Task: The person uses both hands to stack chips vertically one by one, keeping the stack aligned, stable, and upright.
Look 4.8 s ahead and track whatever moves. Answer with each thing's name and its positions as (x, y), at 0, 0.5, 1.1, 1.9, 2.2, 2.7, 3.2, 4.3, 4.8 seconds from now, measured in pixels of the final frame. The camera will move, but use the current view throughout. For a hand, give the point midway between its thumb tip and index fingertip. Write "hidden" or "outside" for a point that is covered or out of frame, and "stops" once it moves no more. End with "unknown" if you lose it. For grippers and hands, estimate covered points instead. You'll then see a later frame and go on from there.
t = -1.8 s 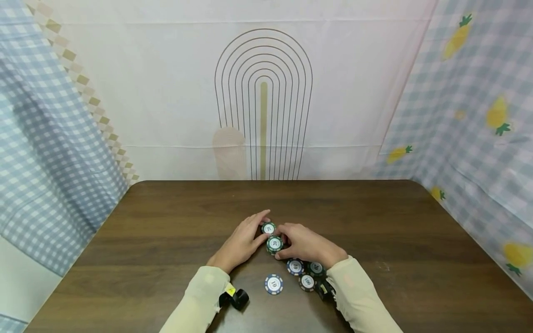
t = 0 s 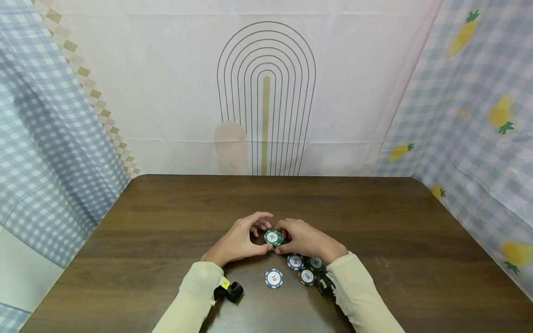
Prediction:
blue poker chip: (274, 278) (274, 278) (274, 278) (274, 278) (274, 278) (274, 278) (274, 278) (280, 267) (282, 248)
right hand: (276, 243) (277, 244) (277, 242) (281, 238) (285, 243) (281, 270) (273, 279) (281, 268) (283, 249)

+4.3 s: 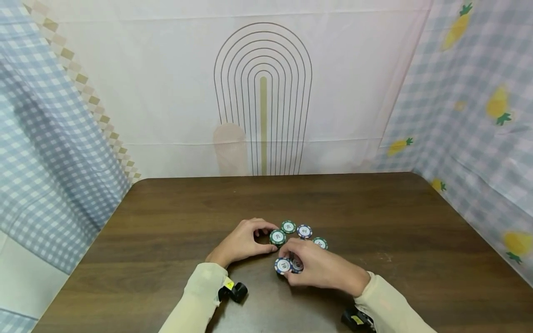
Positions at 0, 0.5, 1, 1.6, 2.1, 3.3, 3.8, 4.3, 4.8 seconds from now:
blue poker chip: (283, 265) (285, 247) (283, 237) (282, 236) (281, 237) (276, 235) stops
right hand: (284, 267) (286, 248) (285, 237) (285, 236) (284, 234) (283, 237) (294, 259) (298, 268) (300, 265)

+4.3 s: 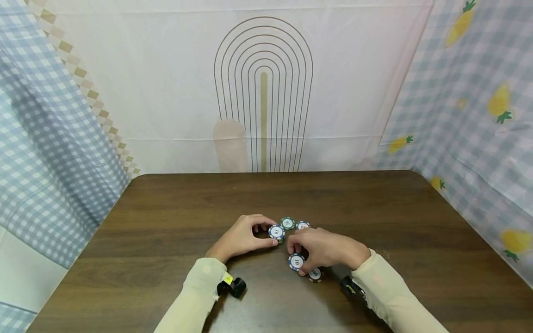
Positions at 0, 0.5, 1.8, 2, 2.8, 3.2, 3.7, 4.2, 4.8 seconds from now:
blue poker chip: (297, 262) (296, 262) (288, 234) (286, 229) (279, 230) (281, 231) (282, 231) (280, 232) (277, 232)
right hand: (297, 264) (299, 262) (286, 236) (285, 230) (278, 230) (280, 231) (281, 231) (289, 236) (287, 236)

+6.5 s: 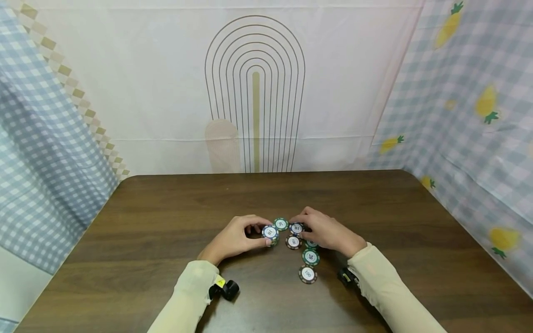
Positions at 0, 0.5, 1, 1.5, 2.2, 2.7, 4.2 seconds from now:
blue poker chip: (297, 228) (296, 228) (298, 231) (301, 232) (292, 223) (285, 226) (272, 231)
right hand: (296, 229) (296, 229) (298, 232) (303, 235) (292, 223) (283, 228) (271, 231)

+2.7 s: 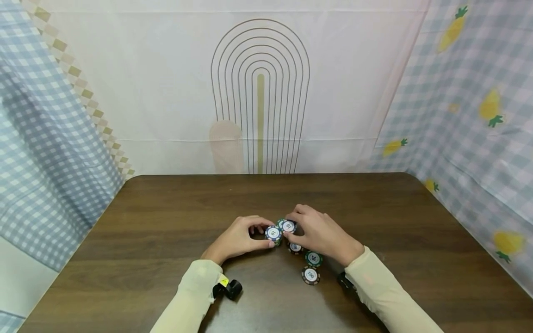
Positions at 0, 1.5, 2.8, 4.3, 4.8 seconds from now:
blue poker chip: (288, 227) (275, 232) stops
right hand: (287, 228) (275, 232) (277, 232) (310, 226) (306, 230)

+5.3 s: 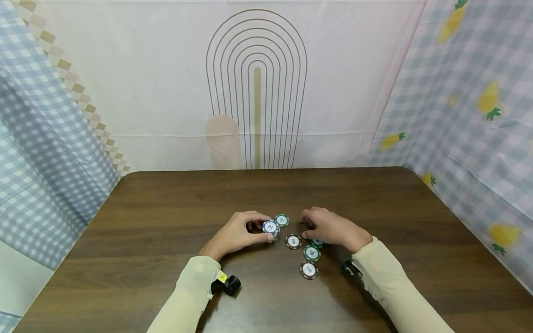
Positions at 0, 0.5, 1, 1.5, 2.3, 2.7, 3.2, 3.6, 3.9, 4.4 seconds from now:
green poker chip: (317, 241) (317, 239) (315, 236) (311, 231) (292, 228) (287, 229) (277, 229) (275, 229) (272, 227) (269, 226)
right hand: (304, 230) (319, 241) (317, 238) (313, 233) (293, 230) (286, 231) (277, 230) stops

